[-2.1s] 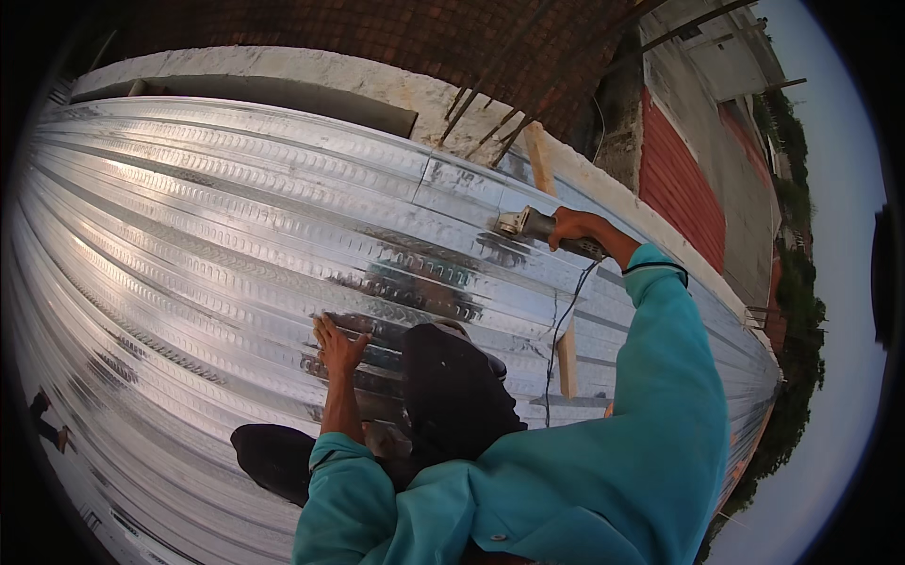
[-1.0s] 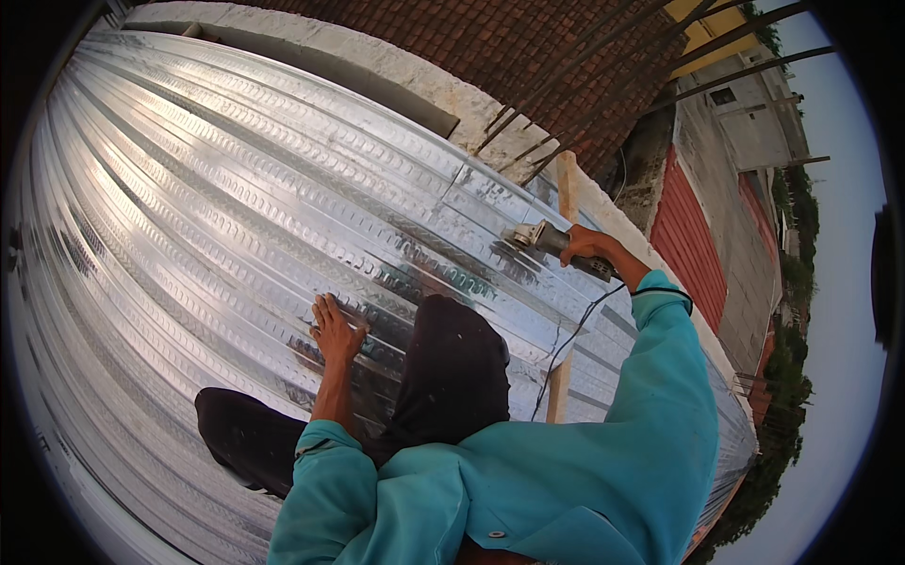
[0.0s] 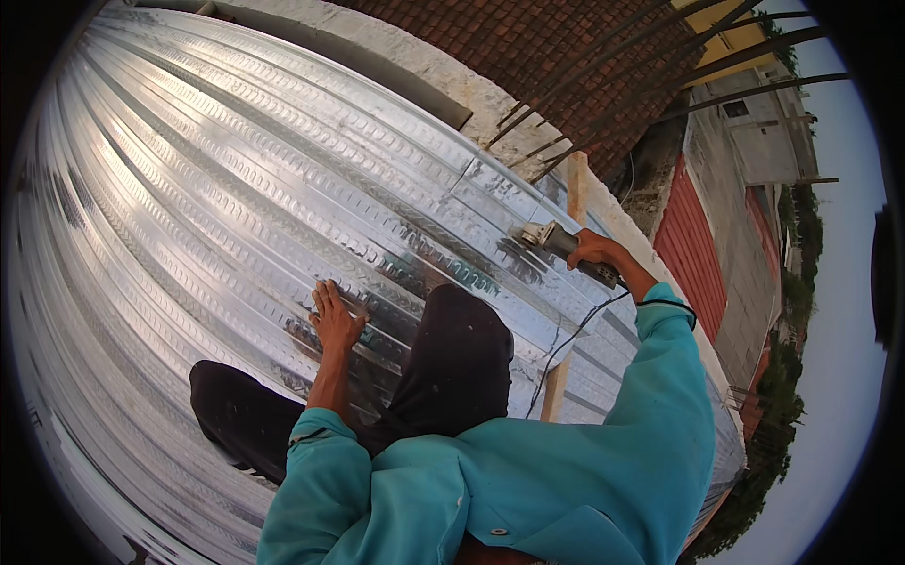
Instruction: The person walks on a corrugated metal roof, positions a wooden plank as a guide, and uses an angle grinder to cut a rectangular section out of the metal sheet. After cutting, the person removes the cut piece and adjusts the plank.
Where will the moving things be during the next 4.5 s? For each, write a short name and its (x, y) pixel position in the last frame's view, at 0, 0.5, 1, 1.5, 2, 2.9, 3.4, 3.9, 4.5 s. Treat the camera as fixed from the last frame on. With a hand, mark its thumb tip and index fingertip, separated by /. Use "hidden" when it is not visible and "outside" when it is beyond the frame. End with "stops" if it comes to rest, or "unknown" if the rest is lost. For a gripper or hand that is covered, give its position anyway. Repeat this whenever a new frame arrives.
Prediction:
corded angle grinder: (564, 244) (560, 243) (562, 245) (557, 243) (553, 237) (554, 239) (556, 241) (548, 230) (543, 228)
right hand: (571, 268)/(570, 253) (566, 267)/(565, 254) (567, 269)/(565, 249) (563, 267)/(564, 250) (557, 259)/(557, 246) (557, 259)/(557, 248) (562, 262)/(561, 252) (552, 251)/(552, 242) (549, 249)/(551, 240)

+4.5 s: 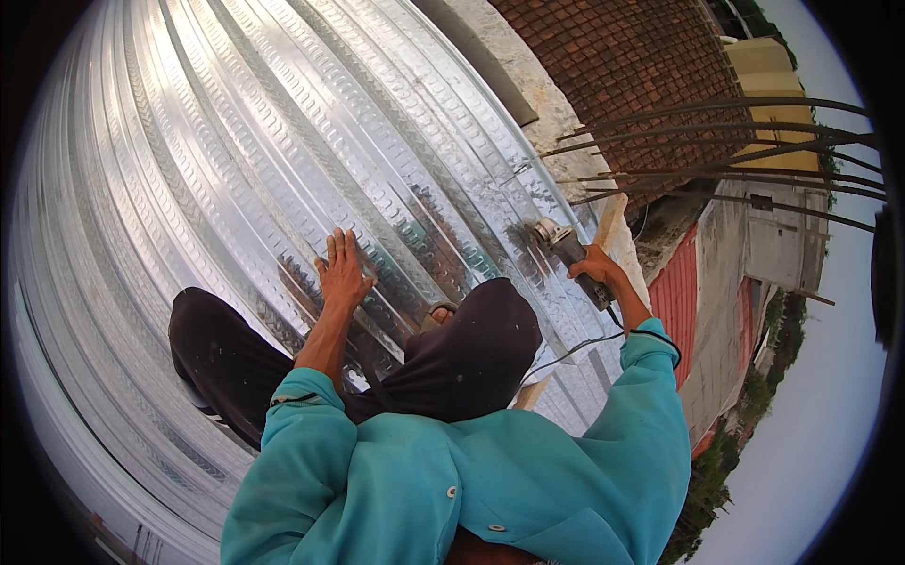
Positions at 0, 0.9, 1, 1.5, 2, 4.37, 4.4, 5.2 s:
corded angle grinder: (571, 253) (565, 242) (566, 241) (564, 239) (562, 231) (553, 222) (553, 221) (551, 210)
right hand: (571, 275)/(574, 266) (566, 264)/(566, 253) (567, 265)/(568, 254) (565, 262)/(565, 252) (561, 252)/(561, 241) (554, 241)/(553, 230) (554, 241)/(553, 230) (551, 232)/(551, 222)

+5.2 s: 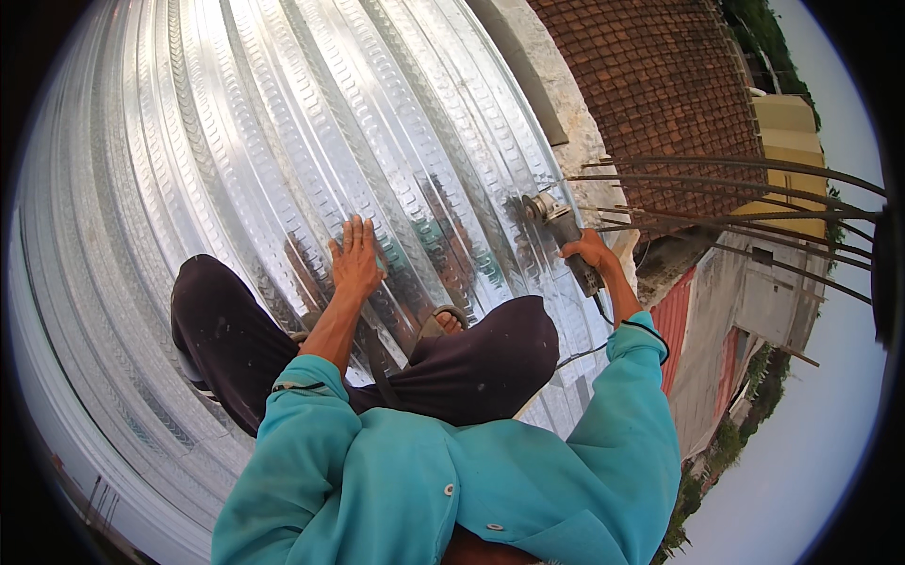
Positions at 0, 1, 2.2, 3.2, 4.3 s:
corded angle grinder: (567, 234) (579, 278) (575, 326) (551, 318) (566, 326)
right hand: (565, 255)/(565, 245) (576, 298)/(578, 289) (571, 324)/(563, 327) (547, 313)/(539, 315) (560, 327)/(552, 325)

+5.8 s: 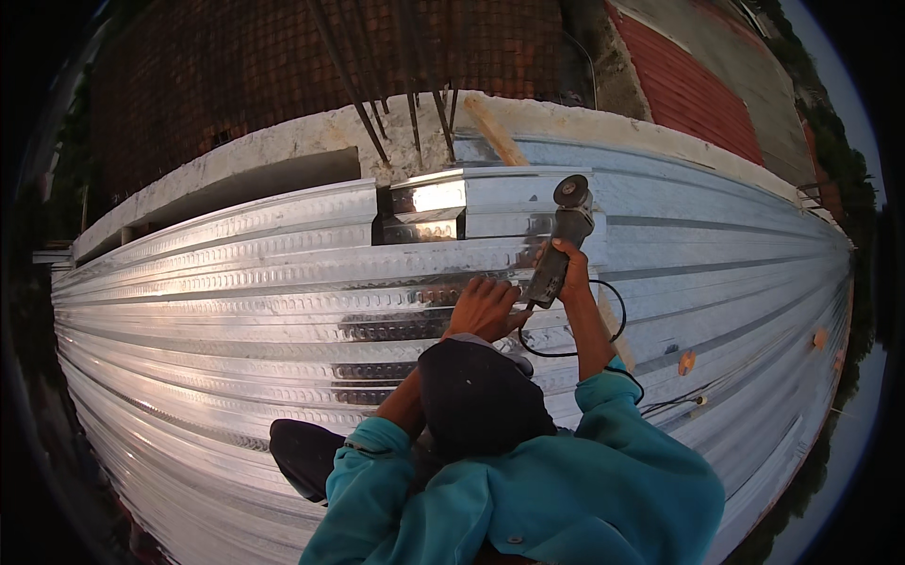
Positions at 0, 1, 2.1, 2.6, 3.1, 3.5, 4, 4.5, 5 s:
corded angle grinder: (563, 240) (656, 229) (652, 247) (649, 253) (641, 253) (638, 257) (641, 260) (636, 258) (628, 254)
left hand: (521, 310)/(511, 293) (385, 350)/(370, 340) (385, 360)/(369, 339) (392, 359)/(373, 339) (394, 361)/(374, 349) (396, 360)/(376, 340) (398, 358)/(376, 342) stops
right hand: (556, 240)/(547, 242) (663, 228)/(649, 230) (658, 243)/(651, 241) (660, 252)/(651, 248) (652, 253)/(641, 248) (643, 250)/(636, 249) (627, 279)/(634, 259) (449, 179)/(452, 161) (416, 186)/(417, 180)

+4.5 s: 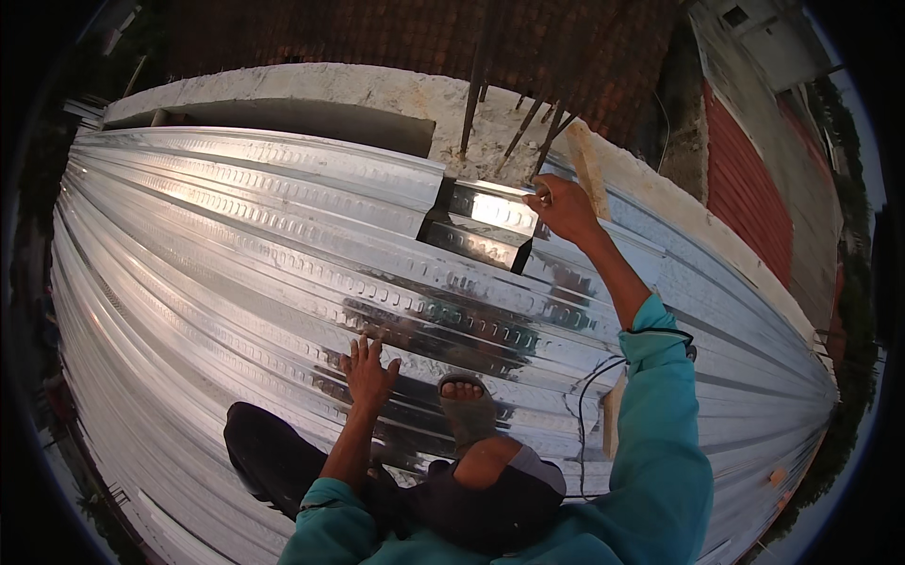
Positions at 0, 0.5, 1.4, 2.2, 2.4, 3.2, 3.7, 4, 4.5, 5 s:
small rectangular corrugated metal piece: (484, 223) (483, 222) (480, 212) (483, 212) (482, 213) (491, 211) (480, 231) (477, 231) (489, 238) (465, 171)
left hand: (396, 363)/(377, 339) (398, 365)/(379, 342) (396, 365)/(375, 342) (397, 367)/(377, 344) (395, 368)/(374, 346) (421, 283)/(395, 260) (418, 279)/(393, 259) (436, 313)/(413, 292) (454, 278)/(433, 246) (457, 236)/(440, 204)
right hand: (527, 202)/(536, 184) (481, 192)/(484, 186) (478, 173)/(476, 166) (495, 179)/(492, 160) (495, 179)/(495, 159) (491, 178)/(488, 158) (496, 207)/(491, 193) (494, 208)/(482, 189) (501, 252)/(500, 246) (577, 241)/(592, 241)

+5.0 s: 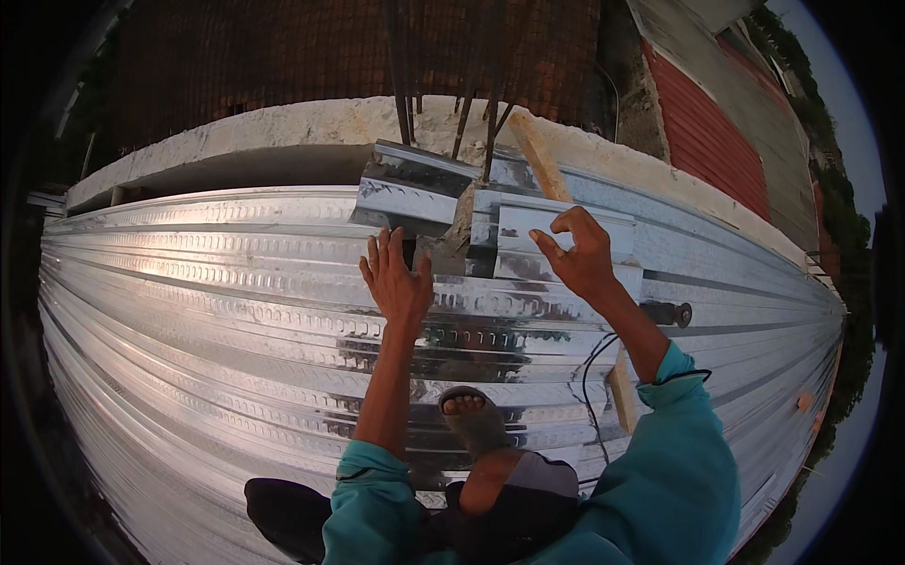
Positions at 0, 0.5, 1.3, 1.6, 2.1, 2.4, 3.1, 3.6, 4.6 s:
small rectangular corrugated metal piece: (414, 188) (413, 189) (648, 221) (700, 343) (683, 403) (726, 356) (722, 297) stops
left hand: (421, 254)/(397, 227) (430, 242)/(411, 211) (343, 305)/(327, 290) (305, 303)/(295, 283) (297, 315)/(284, 299) (274, 317)/(264, 301) (274, 435)/(264, 415) (182, 478)/(175, 449) unknown
right hand: (540, 233)/(555, 229) (448, 188)/(463, 172) (679, 256)/(678, 261) (715, 371)/(710, 375) (691, 416)/(689, 419) (748, 392)/(730, 390) (658, 434)/(647, 446) (709, 560)/(704, 563) outside

